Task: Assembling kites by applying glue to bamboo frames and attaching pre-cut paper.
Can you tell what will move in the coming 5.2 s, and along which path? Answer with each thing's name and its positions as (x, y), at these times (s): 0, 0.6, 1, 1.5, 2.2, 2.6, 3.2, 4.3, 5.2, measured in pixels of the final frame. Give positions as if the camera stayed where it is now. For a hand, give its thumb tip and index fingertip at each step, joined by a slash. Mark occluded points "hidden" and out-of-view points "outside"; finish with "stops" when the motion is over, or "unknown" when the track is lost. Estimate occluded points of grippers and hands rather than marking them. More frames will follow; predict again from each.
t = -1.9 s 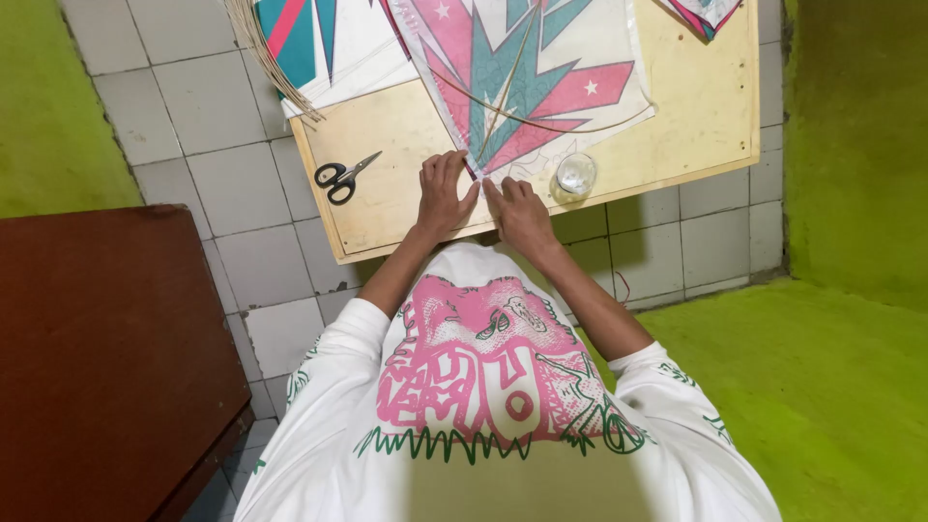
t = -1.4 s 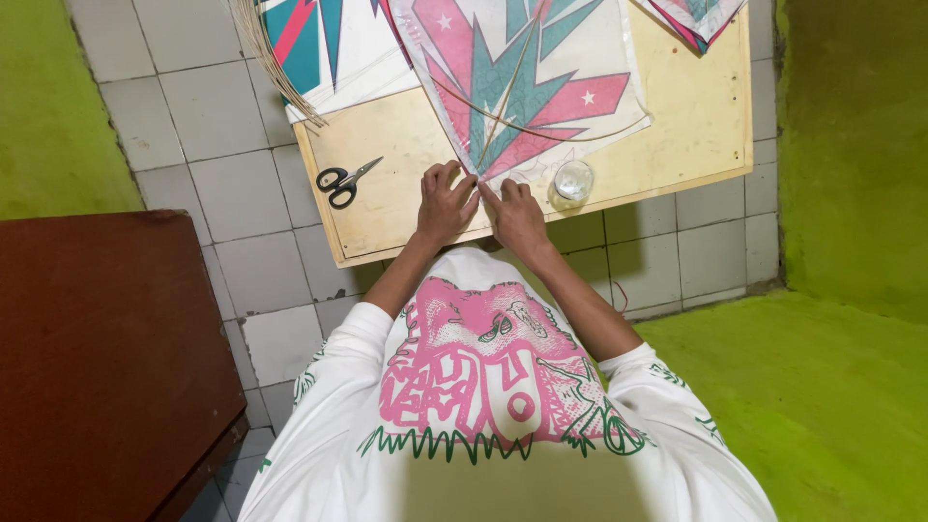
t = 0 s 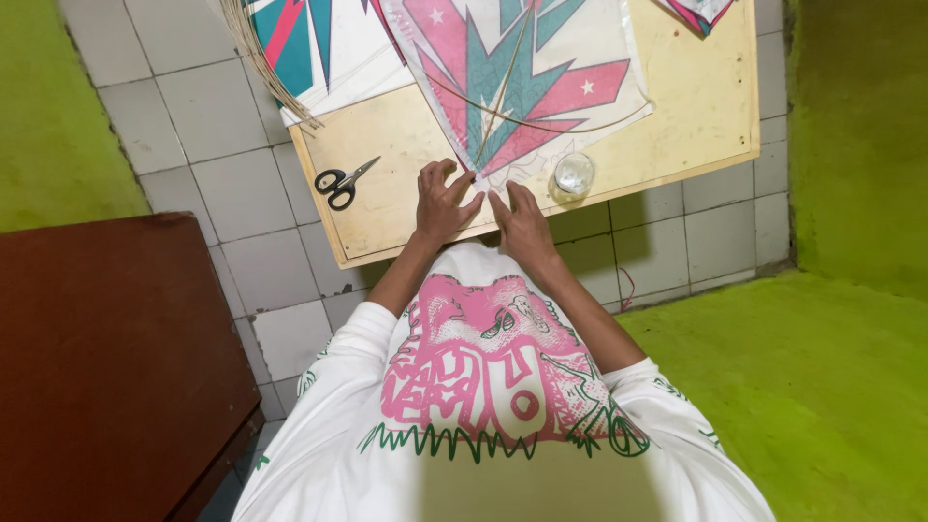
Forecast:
left hand: (484, 193)/(474, 175) (485, 201)/(477, 176) (486, 197)/(480, 176) (484, 194)/(480, 175) (488, 191)/(486, 172) (484, 191)/(454, 160) (485, 192)/(454, 163) stops
right hand: (502, 220)/(490, 194) (505, 217)/(495, 186) (504, 218)/(496, 187) (504, 220)/(490, 196) (502, 207)/(487, 182) (502, 205)/(484, 177) (501, 195)/(488, 175) (499, 201)/(487, 189) (556, 185)/(588, 130)

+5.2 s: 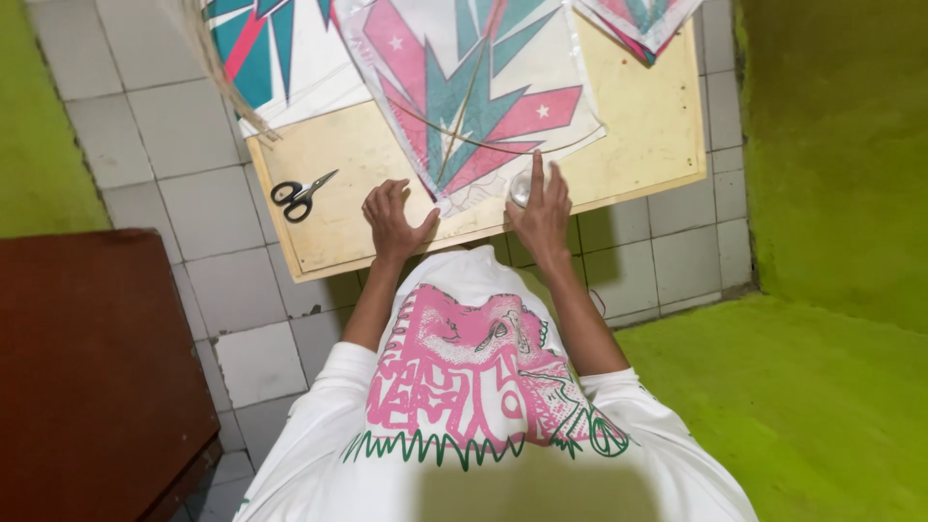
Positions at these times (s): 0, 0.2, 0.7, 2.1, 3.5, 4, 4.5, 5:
small clear glue jar: (526, 188) (542, 191) (618, 179) stops
left hand: (440, 212)/(408, 181) (439, 212)/(408, 183) (434, 206)/(408, 180) (430, 190)/(408, 190) (420, 210)/(421, 213) (418, 216)/(409, 213) (413, 216)/(408, 197) (415, 196)/(407, 198)
right hand: (513, 204)/(540, 150) (531, 202)/(564, 156) (600, 184)/(658, 141) (490, 162)/(494, 130) (477, 164)/(478, 131) (433, 221)/(415, 194) (421, 206)/(404, 183) (449, 204)/(444, 184)

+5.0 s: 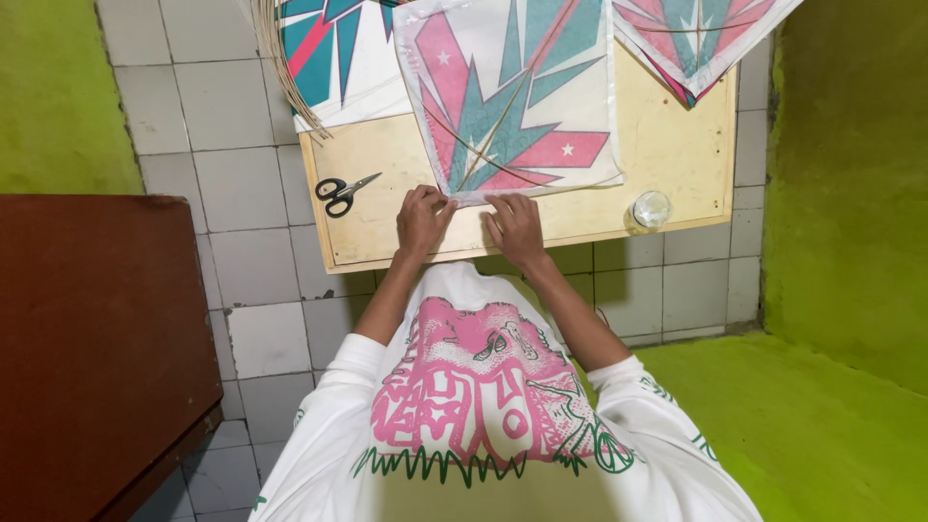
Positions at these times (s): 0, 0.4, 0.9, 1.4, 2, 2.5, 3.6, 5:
left hand: (455, 203)/(447, 203) (447, 198)/(440, 195) (436, 198)/(435, 194) (460, 207)/(462, 210) (502, 228)/(500, 193) (493, 220)/(492, 193) (565, 200)/(508, 166) (544, 198)/(535, 196)
right hand: (486, 214)/(484, 195) (514, 217)/(520, 193) (532, 192)/(533, 179) (534, 190)/(533, 172) (586, 203)/(619, 181) (606, 199)/(618, 172) (604, 194)/(604, 163) (589, 203)/(587, 184)

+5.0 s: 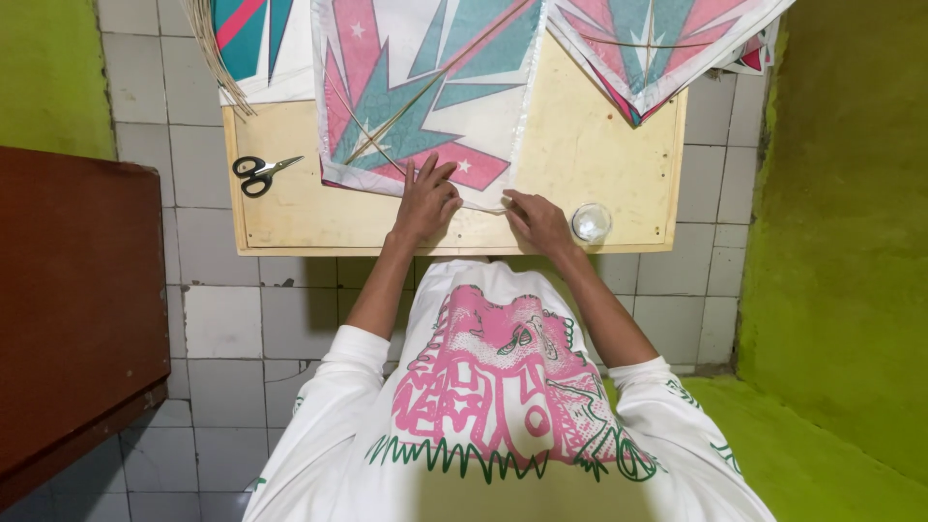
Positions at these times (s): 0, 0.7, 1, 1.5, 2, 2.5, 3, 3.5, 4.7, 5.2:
left hand: (463, 201)/(455, 198) (491, 205)/(480, 200) (489, 193)/(482, 189) (485, 249)/(483, 215) (500, 242)/(488, 202) (505, 236)/(491, 195) (505, 236)/(492, 195) (510, 233)/(485, 189) (485, 236)/(466, 199) (479, 227)/(465, 193)
right hand: (508, 211)/(505, 191) (516, 206)/(526, 176) (517, 203)/(528, 174) (516, 198)/(526, 172) (521, 191)/(524, 185) (512, 204)/(511, 187) (508, 226)/(501, 197) (508, 230)/(500, 202) (510, 227)/(482, 203) (504, 224)/(482, 199)

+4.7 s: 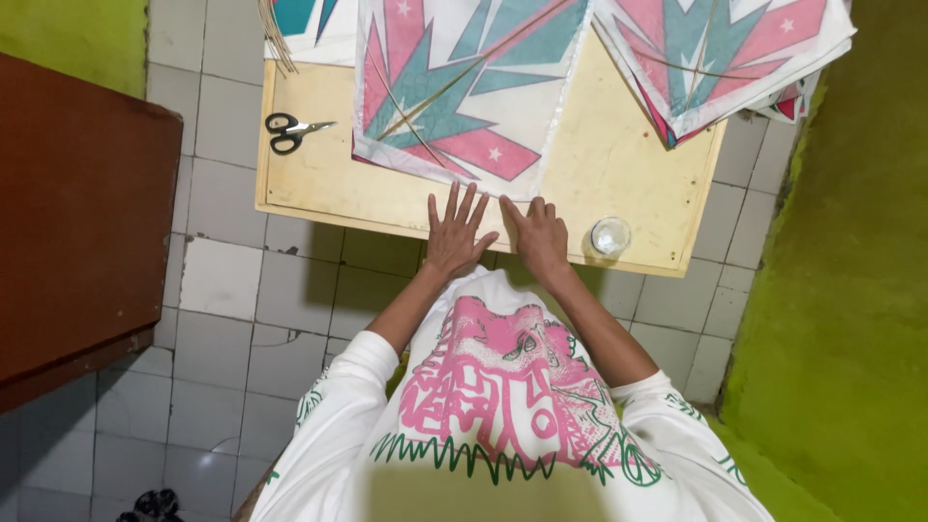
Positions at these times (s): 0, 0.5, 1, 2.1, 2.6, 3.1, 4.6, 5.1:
small clear glue jar: (609, 236) (609, 236) hidden (429, 170) (359, 157) (285, 147) (320, 178) (306, 180)
left hand: (501, 234)/(489, 195) (497, 224)/(490, 188) (489, 221)/(485, 186) (374, 193)/(365, 158) (350, 190)/(346, 139) (284, 149)/(284, 113) (320, 193)/(311, 163) (287, 176)/(285, 135)
right hand: (527, 230)/(504, 201) (522, 225)/(505, 197) (576, 220)/(597, 185) (411, 191)/(435, 135) (343, 180)/(356, 125) (276, 176)/(280, 141) (355, 187)/(360, 152) (365, 177)/(359, 127)

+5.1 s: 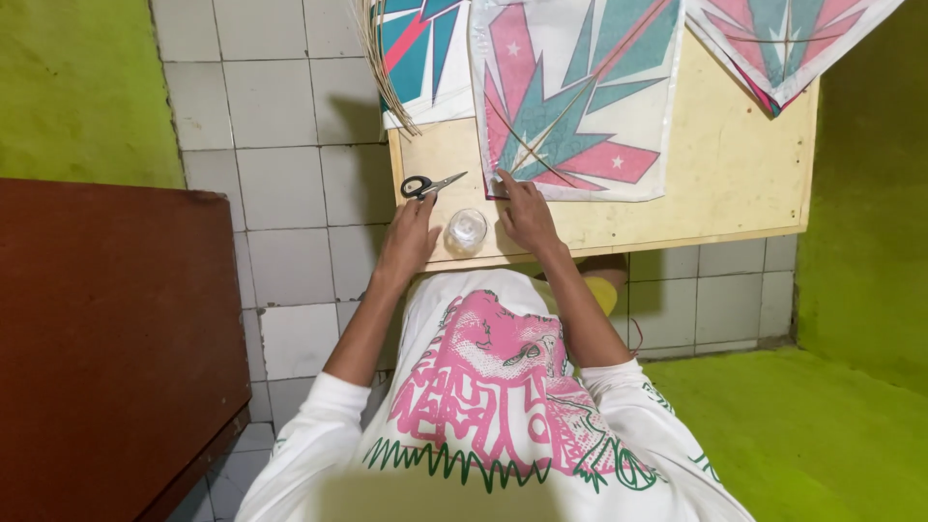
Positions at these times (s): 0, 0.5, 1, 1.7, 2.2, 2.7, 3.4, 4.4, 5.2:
left hand: (438, 231)/(432, 193) (483, 197)/(489, 196) (477, 188)/(488, 194) (469, 190)/(480, 195) (462, 180)/(482, 172) stops
right hand: (505, 212)/(499, 168) (505, 216)/(506, 163) (515, 216)/(506, 175) (508, 206)/(491, 180) (510, 211)/(486, 182) (505, 209)/(493, 167) (508, 205)/(493, 172) (516, 219)/(487, 193) (518, 207)/(495, 171)

